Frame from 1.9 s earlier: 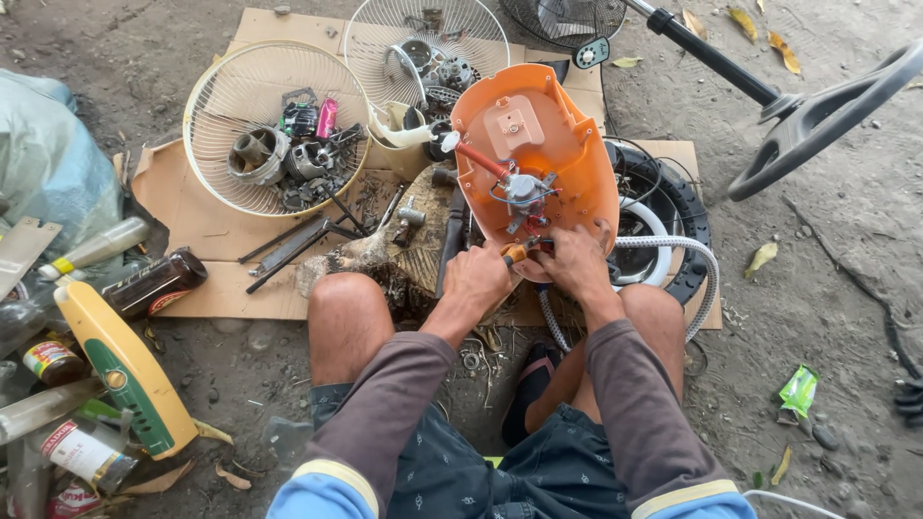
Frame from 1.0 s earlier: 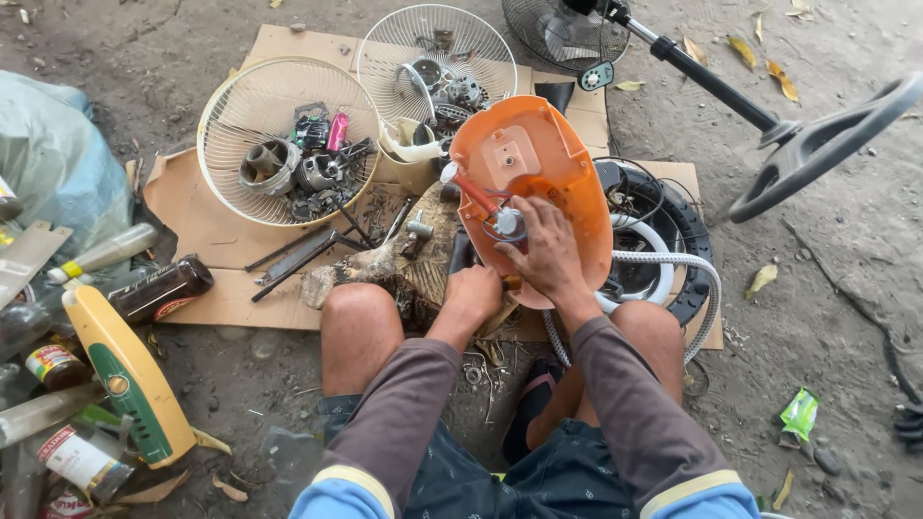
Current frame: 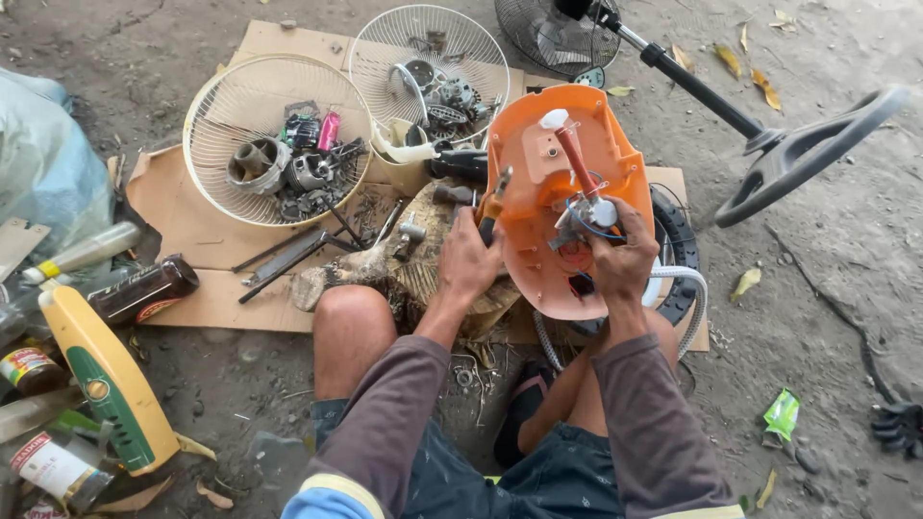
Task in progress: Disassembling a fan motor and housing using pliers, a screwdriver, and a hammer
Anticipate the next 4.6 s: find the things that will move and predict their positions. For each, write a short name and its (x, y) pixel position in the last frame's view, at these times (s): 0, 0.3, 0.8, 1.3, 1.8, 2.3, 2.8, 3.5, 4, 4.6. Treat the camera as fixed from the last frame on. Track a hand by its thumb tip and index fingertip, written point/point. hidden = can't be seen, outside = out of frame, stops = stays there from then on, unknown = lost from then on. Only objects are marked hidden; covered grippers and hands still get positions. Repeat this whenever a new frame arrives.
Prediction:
orange plastic housing: (568, 199) (550, 229) (551, 213) (579, 211) (585, 212) (633, 241) (663, 230) (649, 215) (617, 222) (625, 223)
metal motor unit with red tube: (594, 216) (557, 226) (532, 241) (501, 226) (519, 229) (545, 232) (554, 238) (557, 248) (550, 245) (545, 255)
orange-handled pliers: (493, 205) (502, 202) (478, 201) (440, 179) (459, 201) (452, 210) (446, 212) (453, 235) (478, 247) (429, 187)
braided white hose: (687, 274) (694, 267) (677, 277) (685, 261) (697, 273) (728, 267) (756, 278) (731, 270) (697, 257) (716, 257)
left hand: (502, 232)/(486, 222) (542, 230)/(516, 224) (518, 217)/(500, 204) (491, 206)/(469, 185) (510, 217)/(487, 205) (488, 213)/(483, 219) (474, 214)/(474, 229) (473, 269)/(458, 256) (490, 279)/(486, 257) (448, 209)/(428, 206)
right hand: (579, 223)/(606, 197) (540, 238)/(562, 214) (528, 260)/(570, 210) (618, 248)/(639, 218) (542, 238)/(513, 247) (557, 217)/(555, 217) (547, 229)/(572, 200) (544, 251)/(564, 208) (546, 241)/(560, 213) (527, 257)/(546, 217)

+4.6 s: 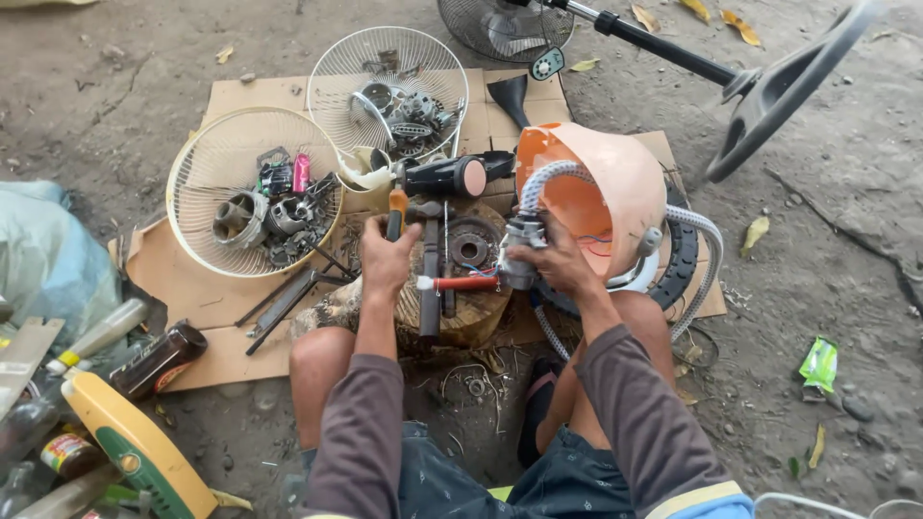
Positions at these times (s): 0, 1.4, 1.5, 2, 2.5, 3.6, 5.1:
orange plastic housing: (594, 202) (572, 217) (567, 221) (571, 229) (599, 230) (620, 223) (616, 223)
metal motor unit with red tube: (522, 249) (505, 271) (504, 269) (503, 272) (507, 260) (513, 260) (523, 241)
orange-handled pliers: (397, 206) (477, 248) (482, 256) (476, 233) (463, 226) (480, 234) (457, 269)
braided white hose: (689, 219) (664, 209) (661, 213) (662, 218) (687, 215) (643, 202) (623, 191)
left hand: (419, 224)/(401, 224) (488, 279)/(477, 279) (501, 286)/(484, 281) (491, 261)/(490, 245) (463, 259)/(468, 240) (457, 271)/(475, 242) (525, 282)/(521, 264)
right hand: (505, 255)/(517, 211) (492, 272)/(502, 249) (490, 271)/(497, 248) (519, 241)/(508, 248) (502, 262)/(513, 250) (500, 266)/(526, 237) (517, 246)/(531, 229)

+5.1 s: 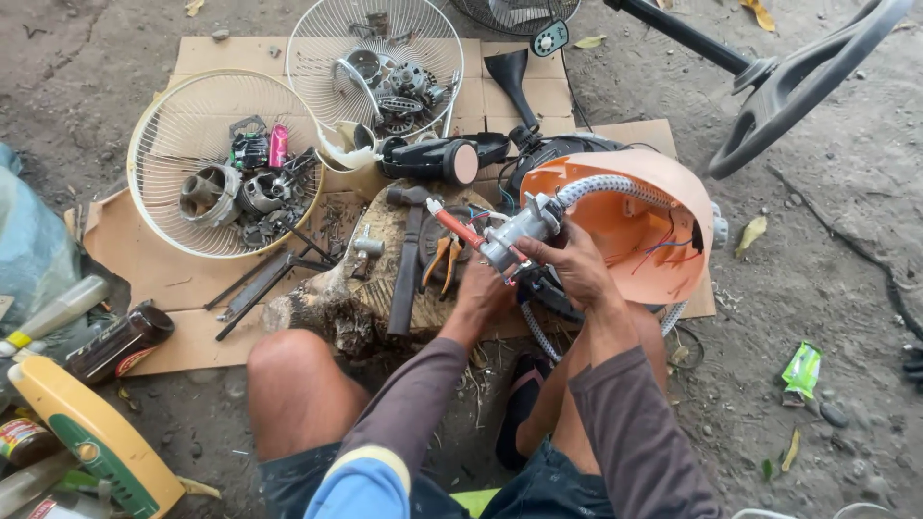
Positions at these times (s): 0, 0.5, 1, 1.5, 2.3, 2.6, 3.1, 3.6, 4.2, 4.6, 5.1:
orange plastic housing: (623, 223) (621, 216) (634, 225) (636, 232) (617, 238) (615, 239) (618, 227) (616, 219) (605, 216) (614, 212) (612, 202)
metal motor unit with red tube: (518, 235) (517, 224) (527, 227) (519, 227) (507, 233) (505, 234) (498, 235) (490, 247) (478, 244) (494, 246) (492, 246)
braided white hose: (635, 187) (626, 179) (637, 182) (669, 201) (645, 205) (643, 206) (666, 201) (726, 205) (713, 210) (719, 208) (718, 200)
gray-handled screwdriver: hidden hidden hidden (416, 244) (424, 241) (429, 236) (434, 262) (434, 262) (434, 262) hidden hidden
left hand: (518, 270)/(515, 251) (557, 274)/(561, 258) (519, 259)/(508, 254) (421, 268)/(421, 262) (422, 268)/(419, 241) (430, 270)/(425, 249) (495, 172)/(483, 171) (539, 203)/(499, 183) (533, 199)/(496, 188) (549, 196)/(526, 185) (539, 184)/(512, 187)
right hand: (511, 241)/(528, 221) (509, 237)/(527, 220) (524, 229)/(537, 213) (520, 229)/(530, 212) (512, 230)/(520, 216) (508, 231)/(517, 219) (492, 243)/(510, 221) (474, 252)/(488, 221) (472, 243)/(484, 208) (494, 232)/(505, 197) (479, 244)/(498, 199)

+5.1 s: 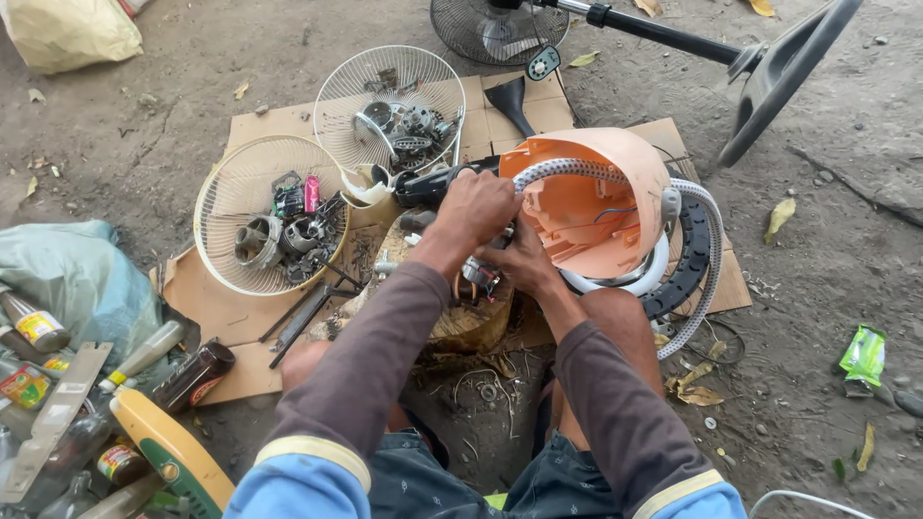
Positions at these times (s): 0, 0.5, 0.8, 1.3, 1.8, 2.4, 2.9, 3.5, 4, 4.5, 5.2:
left hand: (520, 199)/(500, 206) (518, 208)/(500, 218) (511, 206)/(489, 215) (506, 205)/(481, 217) (507, 199)/(476, 215) (517, 206)/(482, 213) (501, 209)/(479, 217) (504, 207)/(484, 212) stops

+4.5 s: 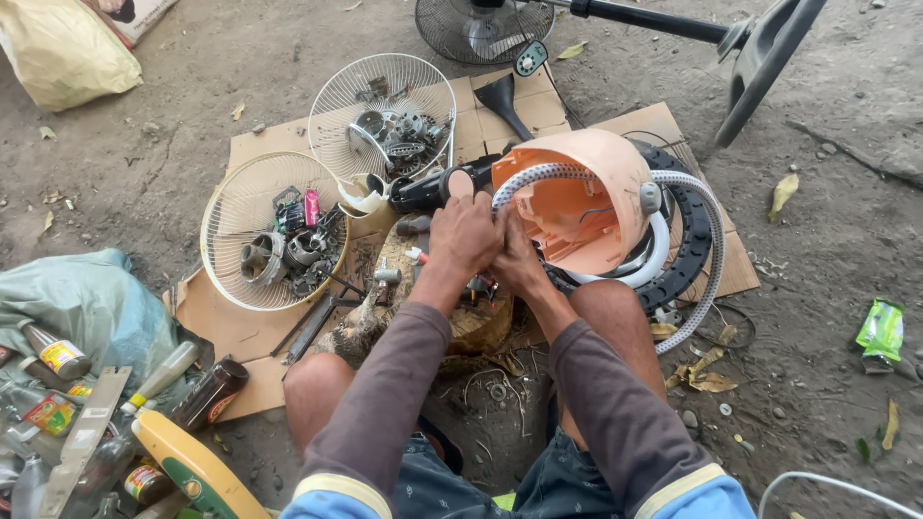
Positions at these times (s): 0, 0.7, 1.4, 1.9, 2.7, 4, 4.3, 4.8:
orange plastic housing: (574, 200) (574, 207) (573, 202) (575, 201) (572, 196) (583, 201) (573, 206) (563, 230)
metal motor unit with red tube: (480, 271) (475, 273) (475, 274) (477, 270) (473, 274) (487, 252) (485, 245) (479, 248)
braided white hose: (674, 177) (674, 181) (672, 178) (678, 177) (671, 175) (693, 181) (683, 182) (664, 199)
left hand: (507, 209)/(482, 216) (503, 205)/(479, 212) (499, 209)/(475, 211) (500, 206)/(474, 209) (495, 200)/(473, 207) (514, 296)/(466, 218) (499, 285)/(471, 228) (485, 283)/(469, 239)
right hand: (467, 251)/(476, 227) (465, 258)/(476, 227) (468, 248)/(477, 222) (468, 250)/(477, 227) (462, 248)/(476, 212) (470, 245)/(492, 214) (482, 231)/(494, 220) (511, 244)/(497, 202)

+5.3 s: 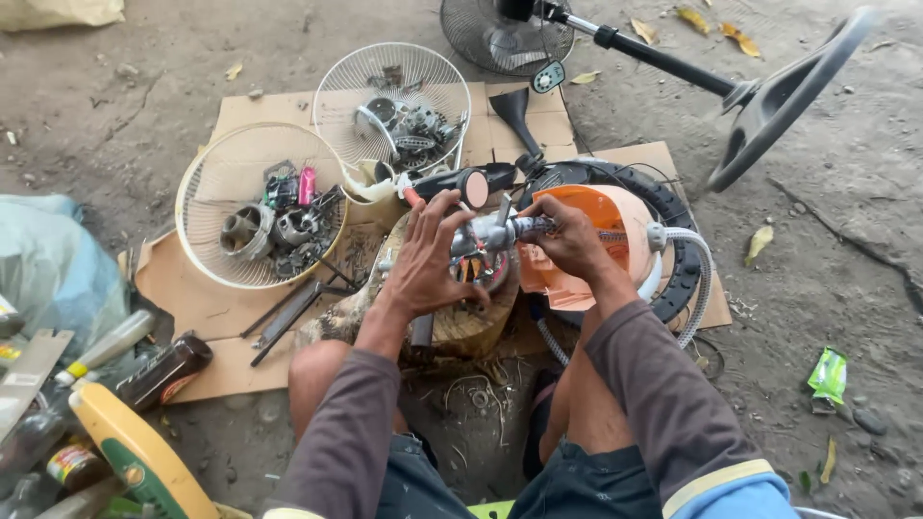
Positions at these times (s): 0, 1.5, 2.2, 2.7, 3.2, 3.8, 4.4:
orange plastic housing: (587, 247) (583, 267) stops
metal motor unit with red tube: (482, 236) (476, 218) (473, 214) (478, 219) (476, 225) (470, 222) (484, 240)
braided white hose: (681, 235) (676, 236) (674, 240) (662, 241) (676, 253) (687, 245) (685, 257)
left hand: (490, 288)/(474, 209) (460, 201)/(449, 215) (451, 190)/(449, 210) (468, 205)/(453, 203) (451, 209)/(445, 204) (434, 200)/(439, 212) (454, 227)/(460, 215)
right hand: (513, 239)/(517, 217) (518, 234)/(534, 230) (514, 240)/(536, 240) (519, 261)/(535, 236) (498, 258)/(511, 257) (516, 244)/(518, 235) (510, 267)/(529, 278)

